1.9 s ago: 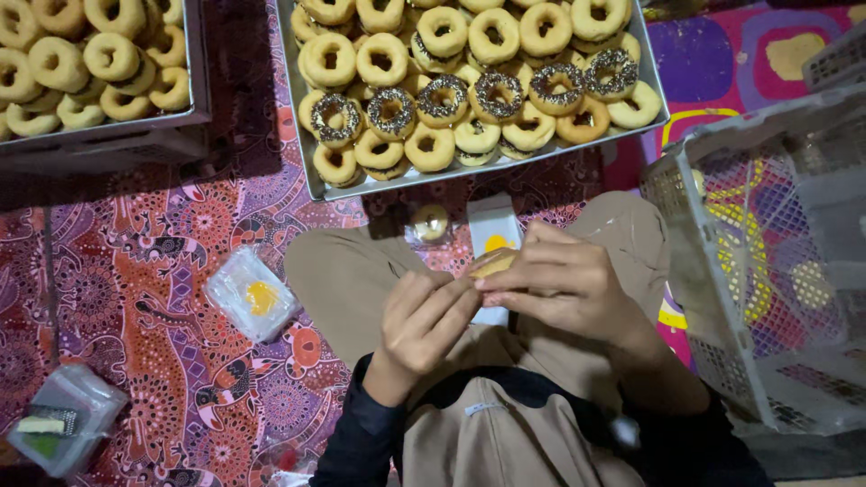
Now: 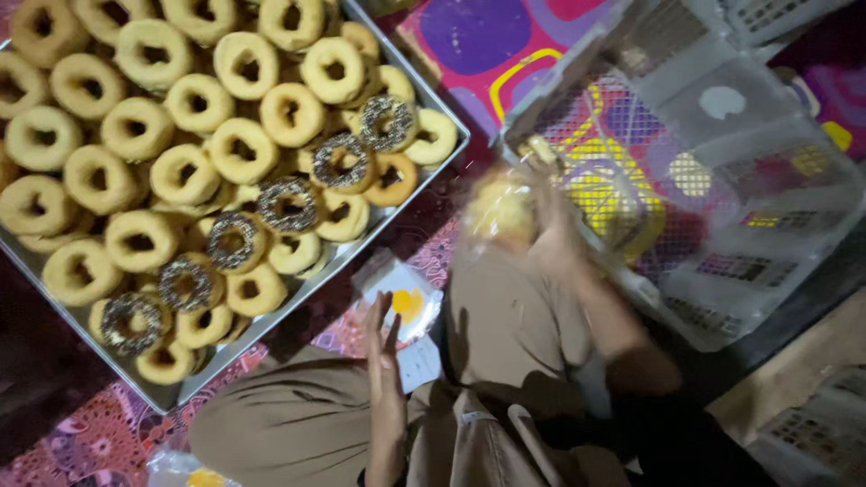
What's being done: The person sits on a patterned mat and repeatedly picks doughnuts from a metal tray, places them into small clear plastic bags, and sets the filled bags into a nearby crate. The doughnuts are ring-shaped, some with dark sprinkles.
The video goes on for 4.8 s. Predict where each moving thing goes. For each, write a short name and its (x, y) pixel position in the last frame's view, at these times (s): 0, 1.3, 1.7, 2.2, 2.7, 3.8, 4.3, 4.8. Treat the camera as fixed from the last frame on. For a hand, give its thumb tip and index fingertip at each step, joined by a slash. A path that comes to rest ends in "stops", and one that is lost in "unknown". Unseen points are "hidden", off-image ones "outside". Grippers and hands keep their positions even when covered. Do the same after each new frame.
bagged doughnut: (501, 210) (579, 131) stops
stack of bagged doughnuts: (498, 216) (560, 144) stops
sprinkled doughnut: (387, 123) (387, 123) (387, 123) (387, 123) (408, 113) (365, 418) outside outside
clear plastic bag with yellow logo: hidden (381, 308) (373, 316) (384, 289) (320, 320) (334, 408) outside (333, 486)
left hand: (377, 351)/(377, 303) (375, 312)/(363, 305) (451, 330)/(443, 308) (361, 313)/(351, 290) (281, 332)/(301, 299) (346, 386)/(329, 364) outside outside/(294, 471)
right hand: (492, 239)/(525, 179) (398, 308)/(392, 305) (432, 325)/(417, 313) (411, 325)/(406, 279) (419, 163)/(444, 111) (402, 412)/(378, 406) (403, 457)/(386, 448) (438, 310)/(421, 291)

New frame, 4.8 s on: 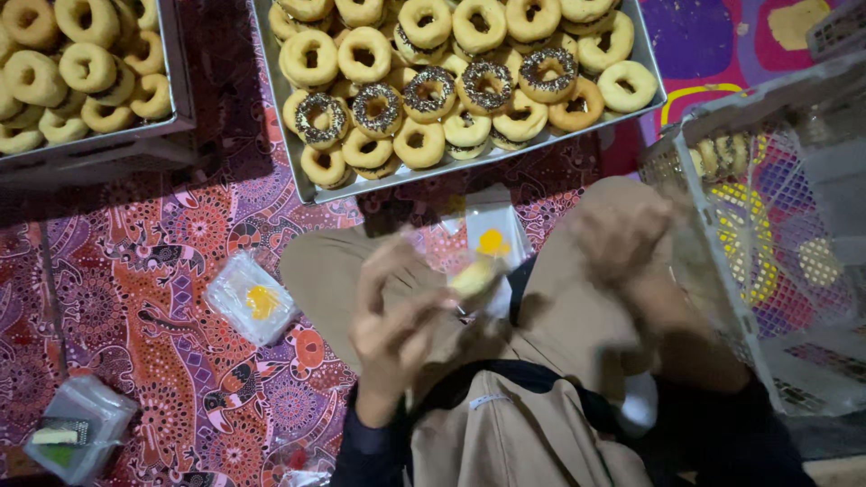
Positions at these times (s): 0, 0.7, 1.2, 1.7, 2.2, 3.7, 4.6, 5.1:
sprinkled doughnut: (474, 279) (394, 260) (400, 245) (406, 230) (412, 215) stops
sprinkled doughnut: (548, 73) (548, 73) (548, 73) (548, 73) (548, 73) (479, 230) (537, 282) (445, 293)
clear plastic bag with yellow logo: (471, 281) (394, 262) (400, 246) (406, 230) (412, 215) stops
clear plastic bag with yellow logo: hidden hidden (496, 244) (493, 244) (498, 242) (457, 220) (529, 280) (445, 299)
left hand: (440, 288)/(436, 264) (378, 263)/(360, 258) (424, 224)/(415, 223) (433, 221)/(422, 226) (508, 224)/(509, 230) (419, 218)/(430, 180) (520, 305)/(512, 301) (408, 236)/(408, 236)
right hand: (566, 225)/(565, 198) (436, 252)/(439, 260) (483, 172)/(492, 167) (486, 173)/(489, 165) (524, 265)/(509, 251) (477, 259)/(493, 214) (536, 320)/(529, 301) (494, 283)/(477, 235)

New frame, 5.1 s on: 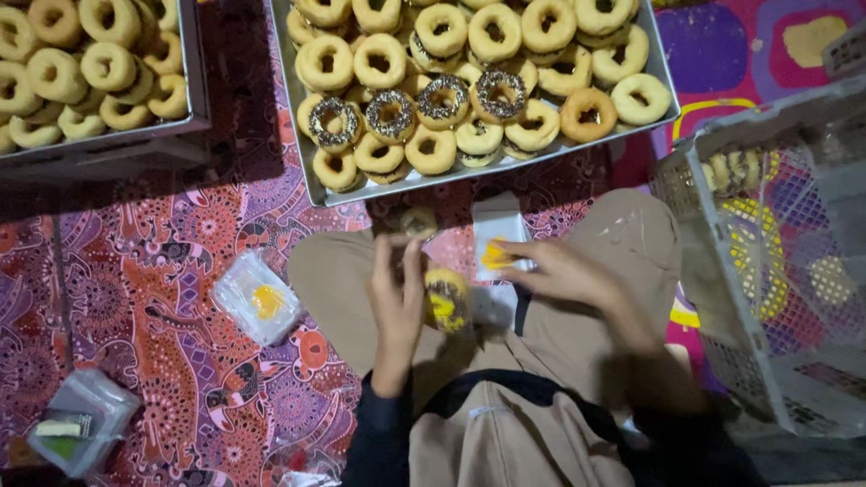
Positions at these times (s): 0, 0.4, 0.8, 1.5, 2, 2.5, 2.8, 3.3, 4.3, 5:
sprinkled doughnut: (445, 298) (396, 278) (423, 232) (442, 223) stops
sprinkled doughnut: (499, 95) (499, 95) (499, 95) (499, 95) (499, 95) (499, 95) (502, 95) (460, 227) hidden hidden
clear plastic bag with yellow logo: (445, 303) (396, 281) (423, 235) (442, 224) stops
clear plastic bag with yellow logo: hidden hidden (498, 252) (536, 245) (571, 254) (463, 218) (383, 213) (441, 218) hidden hidden
left hand: (411, 240)/(411, 239) (376, 280)/(368, 279) (417, 227)/(405, 205) (521, 244)/(520, 242) (495, 204)/(486, 204) (428, 198)/(444, 184) (340, 203)/(356, 184) (390, 210)/(402, 174) (609, 354)/(600, 342) (556, 259)/(551, 262)
right hand: (494, 290)/(479, 242) (424, 283)/(424, 297) (491, 243)/(503, 230) (523, 291)/(514, 276) (589, 264)/(577, 257) (501, 266)/(483, 239) (491, 131)/(530, 86) (469, 255)/(479, 212) (527, 177)/(541, 161) (516, 199)/(505, 186)

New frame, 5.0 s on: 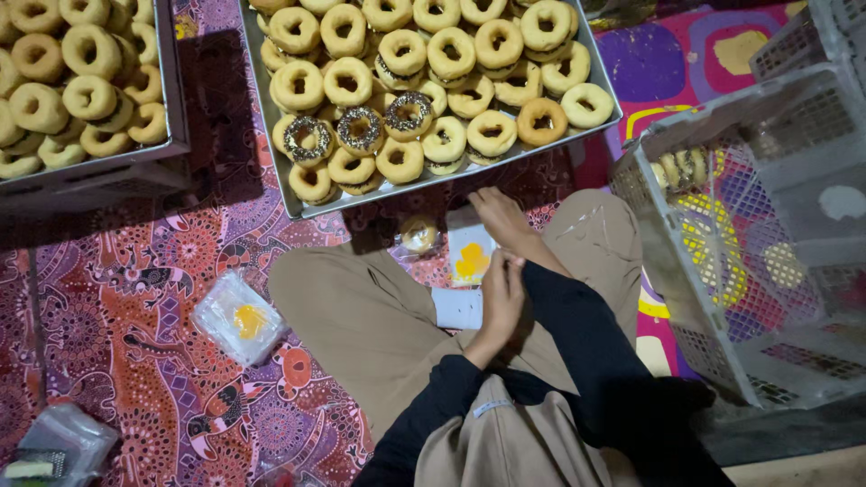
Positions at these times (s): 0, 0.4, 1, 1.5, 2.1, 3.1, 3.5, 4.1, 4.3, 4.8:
sprinkled doughnut: hidden hidden hidden hidden hidden hidden (353, 346) (585, 229) (759, 145) (736, 149)
sprinkled doughnut: (417, 235) (417, 235) (417, 235) (417, 235) hidden hidden (348, 325) (593, 208) (776, 143) (752, 145)
sprinkled doughnut: hidden (483, 261) (481, 258) (415, 290) (354, 270) (422, 248) (343, 309) (603, 188) (797, 135) (769, 138)
clear plastic bag with yellow logo: hidden (483, 262) (480, 262) (418, 301) (355, 272) (422, 249) hidden hidden hidden hidden
left hand: (521, 257)/(518, 260) (479, 254)/(470, 237) (474, 297)/(471, 280) (384, 263)/(386, 259) (317, 238)/(321, 239) (410, 235)/(391, 251) (348, 330)/(341, 305) (458, 308)/(458, 267) (471, 289)/(471, 254) (476, 282)/(470, 262)
right hand: (485, 209)/(474, 197) (505, 255)/(495, 244) (496, 284)/(492, 271) (498, 266)/(488, 238) (371, 230)/(371, 234) (418, 242)/(446, 241) (369, 348)/(359, 287) (579, 251)/(604, 191) (737, 158)/(806, 120) (698, 136)/(729, 130)

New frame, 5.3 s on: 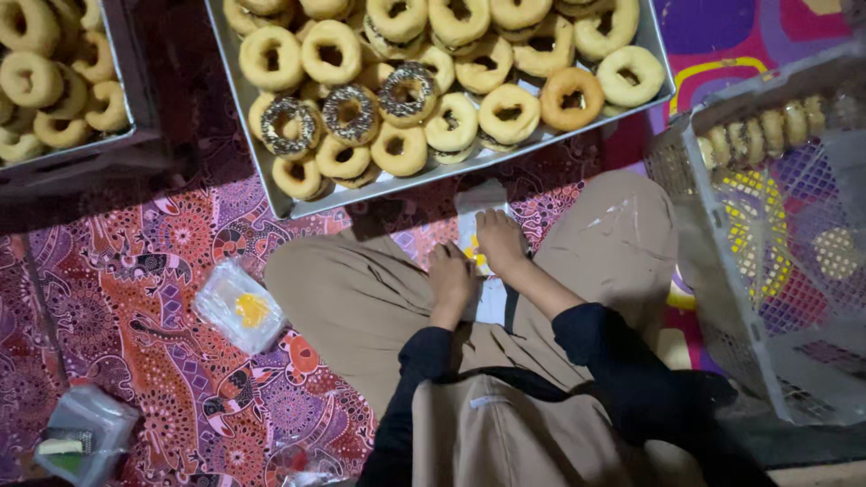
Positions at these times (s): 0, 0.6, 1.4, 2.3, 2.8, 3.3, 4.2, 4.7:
sprinkled doughnut: (407, 92) (407, 92) (407, 92) (434, 238) (417, 254) (452, 324) (362, 240) (421, 216)
clear plastic bag with yellow logo: (479, 243) (475, 244) (382, 229) (348, 231) (404, 258) (450, 336) (362, 244) (420, 215)
left hand: (474, 263)/(452, 246) (468, 230)/(469, 223) (352, 218)/(364, 194) (323, 242)/(334, 204) (397, 250)/(388, 209) (467, 361)/(456, 359) (342, 254)/(310, 243) (409, 221)/(397, 222)
right hand: (478, 246)/(483, 225) (481, 255)/(479, 250) (420, 294)/(386, 240) (446, 260)/(458, 202) (450, 275)/(447, 257) (493, 361)/(475, 339) (391, 237)/(391, 242) (477, 236)/(489, 225)

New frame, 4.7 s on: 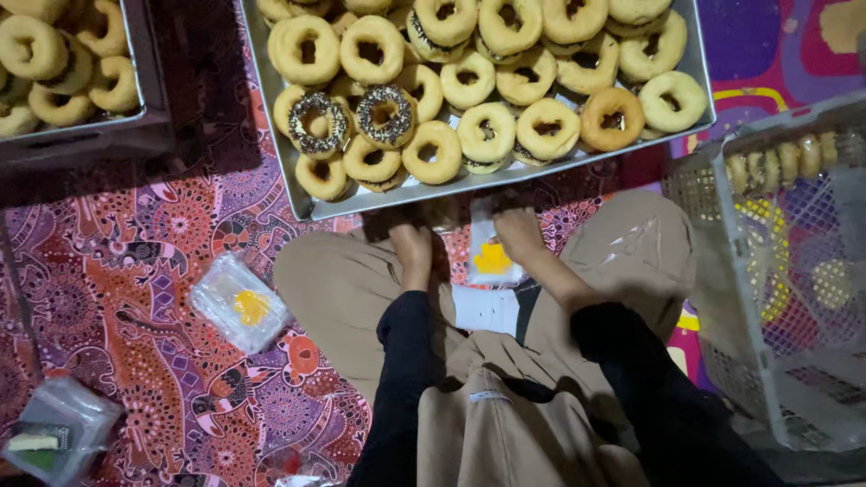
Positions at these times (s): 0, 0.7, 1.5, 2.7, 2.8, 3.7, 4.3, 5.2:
sprinkled doughnut: (384, 114) (384, 114) (420, 279) (515, 394) (514, 381) (390, 283) (451, 238) hidden
clear plastic bag with yellow logo: (494, 250) (483, 245) (381, 249) (498, 348) (500, 341) (391, 282) (450, 239) hidden
clear plastic bag with yellow logo: hidden hidden hidden hidden hidden (501, 245) (499, 248) (290, 278)
left hand: (423, 218)/(410, 218) (435, 261)/(440, 231) (356, 249)/(365, 224) (493, 366)/(483, 381) (489, 366)/(482, 368) (366, 284)/(343, 279) (473, 238)/(454, 227) (262, 289)/(283, 256)
right hand: (489, 239)/(502, 229) (486, 301)/(488, 261) (439, 297)/(445, 249) (520, 392)/(505, 374) (519, 385)/(504, 371) (427, 264)/(429, 276) (501, 253)/(497, 250) (324, 151)/(359, 99)

